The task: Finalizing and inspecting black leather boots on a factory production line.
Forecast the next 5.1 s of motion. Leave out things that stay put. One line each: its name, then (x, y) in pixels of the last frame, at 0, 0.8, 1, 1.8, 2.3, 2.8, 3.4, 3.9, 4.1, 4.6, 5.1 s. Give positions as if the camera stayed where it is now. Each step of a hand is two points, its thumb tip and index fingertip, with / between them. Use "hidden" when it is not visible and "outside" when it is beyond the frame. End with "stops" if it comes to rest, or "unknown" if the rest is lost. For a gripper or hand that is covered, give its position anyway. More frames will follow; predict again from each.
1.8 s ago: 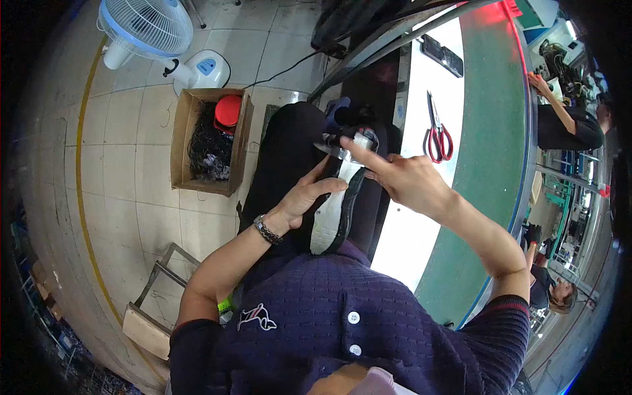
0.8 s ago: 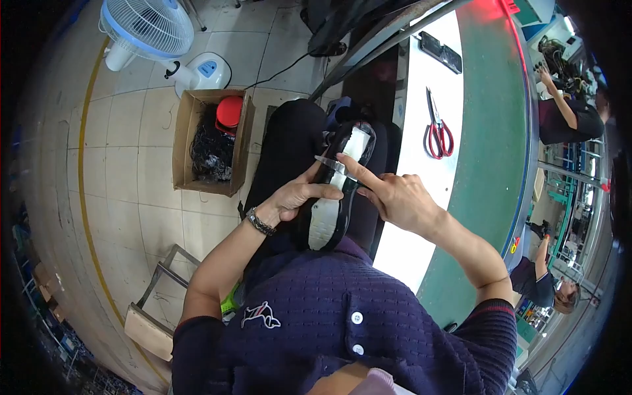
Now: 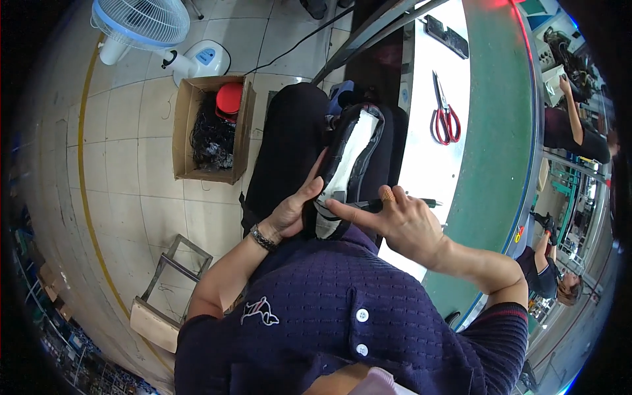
green-handled lasting pliers: (363, 206) (344, 197) (343, 202) (343, 225) (360, 163) (428, 150) (383, 148) (364, 170) (376, 188) (373, 205) (397, 223)
left hand: (317, 176)/(330, 156) (333, 204)/(324, 160) (331, 215)/(326, 169) (328, 230)/(331, 198) (342, 201)/(332, 152) (352, 179)/(351, 150) (348, 166)/(343, 143) (318, 135)/(342, 145) (317, 125)/(347, 142) (348, 141)/(356, 147) (344, 227)/(338, 132)
right hand: (387, 213)/(331, 209) (361, 209)/(328, 177) (359, 216)/(323, 186) (354, 227)/(320, 205) (364, 185)/(347, 140) (412, 172)/(439, 122) (383, 164)/(389, 121) (383, 197)/(376, 150) (379, 213)/(377, 171) (380, 224)/(385, 178) (387, 224)/(387, 208)

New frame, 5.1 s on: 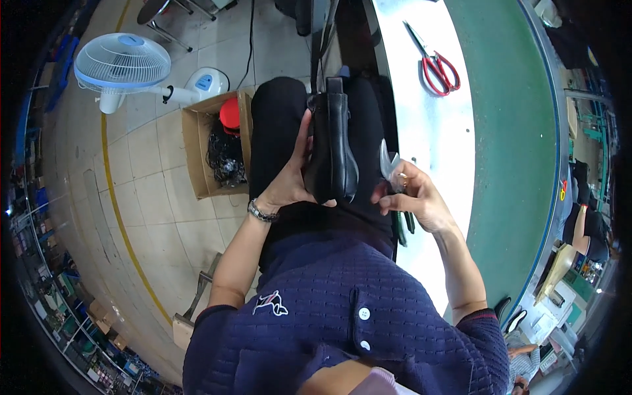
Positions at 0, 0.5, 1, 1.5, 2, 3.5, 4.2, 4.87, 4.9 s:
black leather ankle boot: (332, 148) (332, 174) (332, 177) (334, 175) (331, 179) (349, 129) (406, 148) (445, 145) (453, 148)
green-handled lasting pliers: (398, 193) (376, 218) (373, 218) (382, 217) (377, 231) hidden (438, 190) stops
left hand: (336, 209)/(305, 109) (344, 152)/(337, 130) (345, 145)/(335, 141) (348, 143)/(339, 139) (297, 115)/(344, 141) (272, 138)/(296, 93) (354, 186)/(365, 175) (385, 186)/(413, 184) (386, 186)/(418, 184)
right hand: (386, 197)/(382, 178) (360, 206)/(368, 235) (348, 212)/(375, 238) (356, 205)/(386, 236) (356, 224)/(376, 245) (422, 188)/(436, 151) (463, 156)/(474, 108) (520, 131)/(522, 122) (532, 139)/(535, 131)

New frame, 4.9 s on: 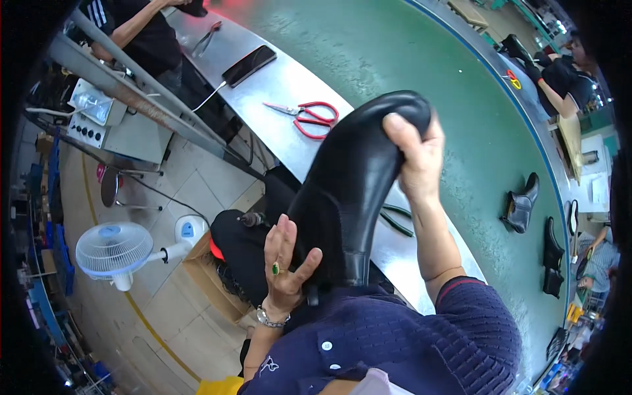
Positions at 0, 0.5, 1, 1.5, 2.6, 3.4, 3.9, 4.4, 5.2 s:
black leather ankle boot: (348, 186) (461, 98) (455, 123) (464, 131) stops
left hand: (314, 258)/(318, 250) (287, 244)/(270, 218) (315, 230)/(306, 204) (307, 241)/(303, 226) (327, 193)/(342, 167) unknown
right hand: (382, 122)/(390, 104) (475, 103)/(495, 107) (440, 138)/(462, 133) (365, 161)/(369, 145) (337, 161)/(341, 143) (352, 160)/(353, 146) (357, 157)/(358, 142) (364, 155)/(362, 140) (369, 150)/(368, 137)

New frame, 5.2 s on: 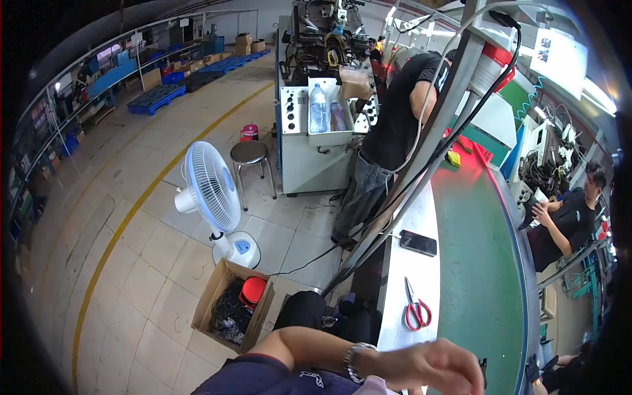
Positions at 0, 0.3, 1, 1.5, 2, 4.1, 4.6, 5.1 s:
left hand: (465, 385)/outside (336, 360)/(362, 368) (403, 371)/(414, 369) (322, 331)/(321, 326) (318, 325)/(313, 325) unknown

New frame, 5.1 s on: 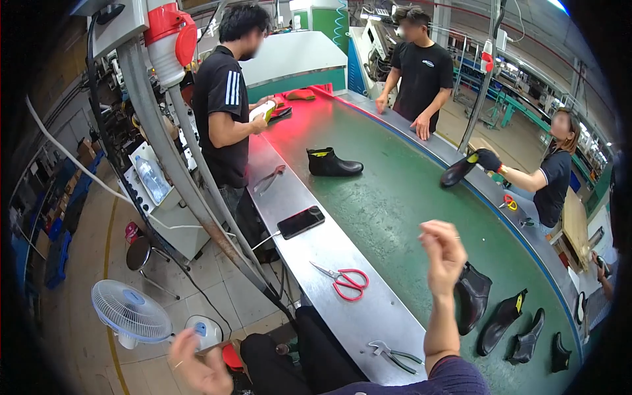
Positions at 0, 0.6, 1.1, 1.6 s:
left hand: (219, 361)/(206, 347) (265, 344)/(261, 332) (267, 336)/(262, 328) (269, 334)/(263, 328)
right hand: (430, 239)/(429, 232) (368, 292)/(368, 289) stops

